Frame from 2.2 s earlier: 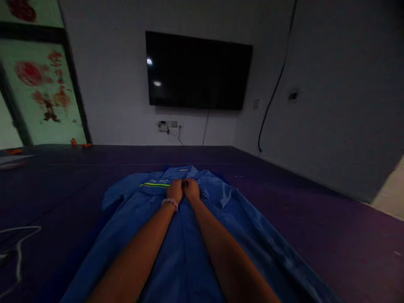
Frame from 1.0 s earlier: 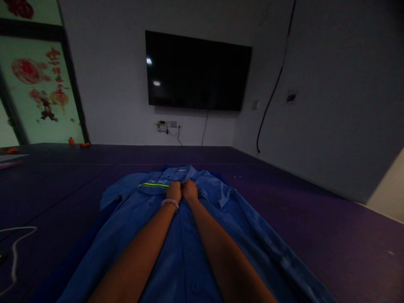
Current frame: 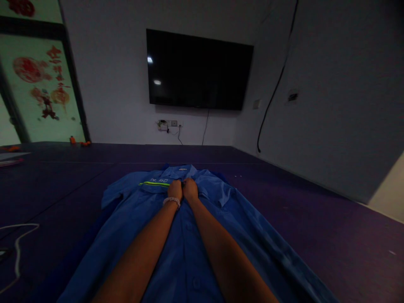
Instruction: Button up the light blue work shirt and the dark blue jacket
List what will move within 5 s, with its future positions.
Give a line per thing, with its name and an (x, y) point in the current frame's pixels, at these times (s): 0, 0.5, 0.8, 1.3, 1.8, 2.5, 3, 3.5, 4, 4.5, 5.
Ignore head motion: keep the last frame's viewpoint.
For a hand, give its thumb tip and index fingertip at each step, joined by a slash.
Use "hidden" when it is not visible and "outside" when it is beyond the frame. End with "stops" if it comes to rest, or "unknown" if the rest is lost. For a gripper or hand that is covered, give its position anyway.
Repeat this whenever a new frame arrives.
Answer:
left hand: (179, 184)/(180, 186) (178, 184)/(181, 186) (178, 184)/(181, 186) (187, 189)/(182, 197) (180, 199)/(179, 206) (183, 200)/(183, 204) (183, 200)/(183, 201) (184, 199)/(181, 203) (184, 199)/(179, 204) (184, 197)/(180, 203) (183, 205)/(181, 202)
right hand: (186, 185)/(184, 184) (187, 185)/(184, 183) (187, 187)/(183, 183) (191, 181)/(189, 179) (187, 193)/(183, 195) (184, 203)/(182, 205) (183, 202)/(182, 203) (186, 201)/(183, 202) stops

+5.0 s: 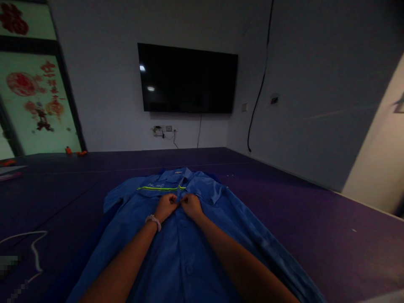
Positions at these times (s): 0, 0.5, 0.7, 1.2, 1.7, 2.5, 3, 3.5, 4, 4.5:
right hand: (183, 202)/(181, 204) (184, 200)/(180, 202) (184, 200)/(180, 203) (186, 199)/(180, 193) (184, 202)/(177, 200) (184, 202)/(179, 201) (184, 204)/(180, 201) stops

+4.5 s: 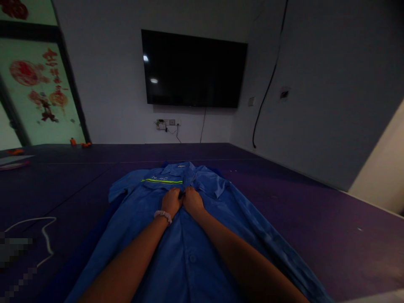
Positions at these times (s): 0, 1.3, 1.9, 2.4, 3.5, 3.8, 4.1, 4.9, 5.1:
left hand: (182, 196)/(181, 197) (182, 196)/(182, 197) (186, 204)/(183, 207) (187, 217)/(184, 221) stops
right hand: (187, 197)/(185, 194) (187, 196)/(186, 196) (191, 190)/(187, 189) (192, 189)/(189, 185) (187, 219)/(187, 217) (189, 217)/(187, 219) stops

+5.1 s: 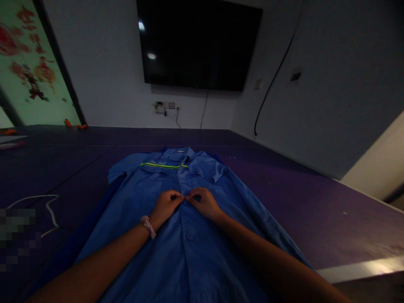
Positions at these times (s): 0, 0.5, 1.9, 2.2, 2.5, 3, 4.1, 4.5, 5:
left hand: (184, 196)/(184, 202) (184, 195)/(185, 201) (188, 204)/(187, 202) (186, 201)/(185, 202) (187, 201)/(185, 203) (186, 202)/(187, 204) (187, 203)/(185, 205) stops
right hand: (187, 197)/(187, 201) (186, 200)/(187, 201) (189, 198)/(187, 202) (188, 199)/(186, 202) (190, 199)/(182, 189) (190, 201)/(184, 197) (188, 201)/(186, 198) stops

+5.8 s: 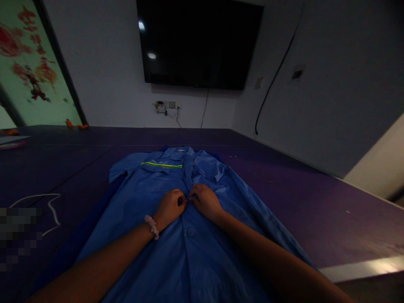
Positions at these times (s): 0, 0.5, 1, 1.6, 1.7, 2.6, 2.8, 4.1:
left hand: (186, 202)/(185, 206) (196, 208)/(186, 214) (196, 227)/(186, 231) (189, 207)/(183, 213) (189, 206)/(183, 212) (190, 211)/(185, 216) (191, 211)/(185, 217) (192, 216)/(185, 224)
right hand: (191, 199)/(189, 198) (196, 193)/(191, 191) (199, 187)/(195, 186) (192, 188)/(190, 190) (190, 201)/(195, 209) (188, 216)/(192, 217) (189, 215)/(194, 220) (190, 218)/(196, 221)

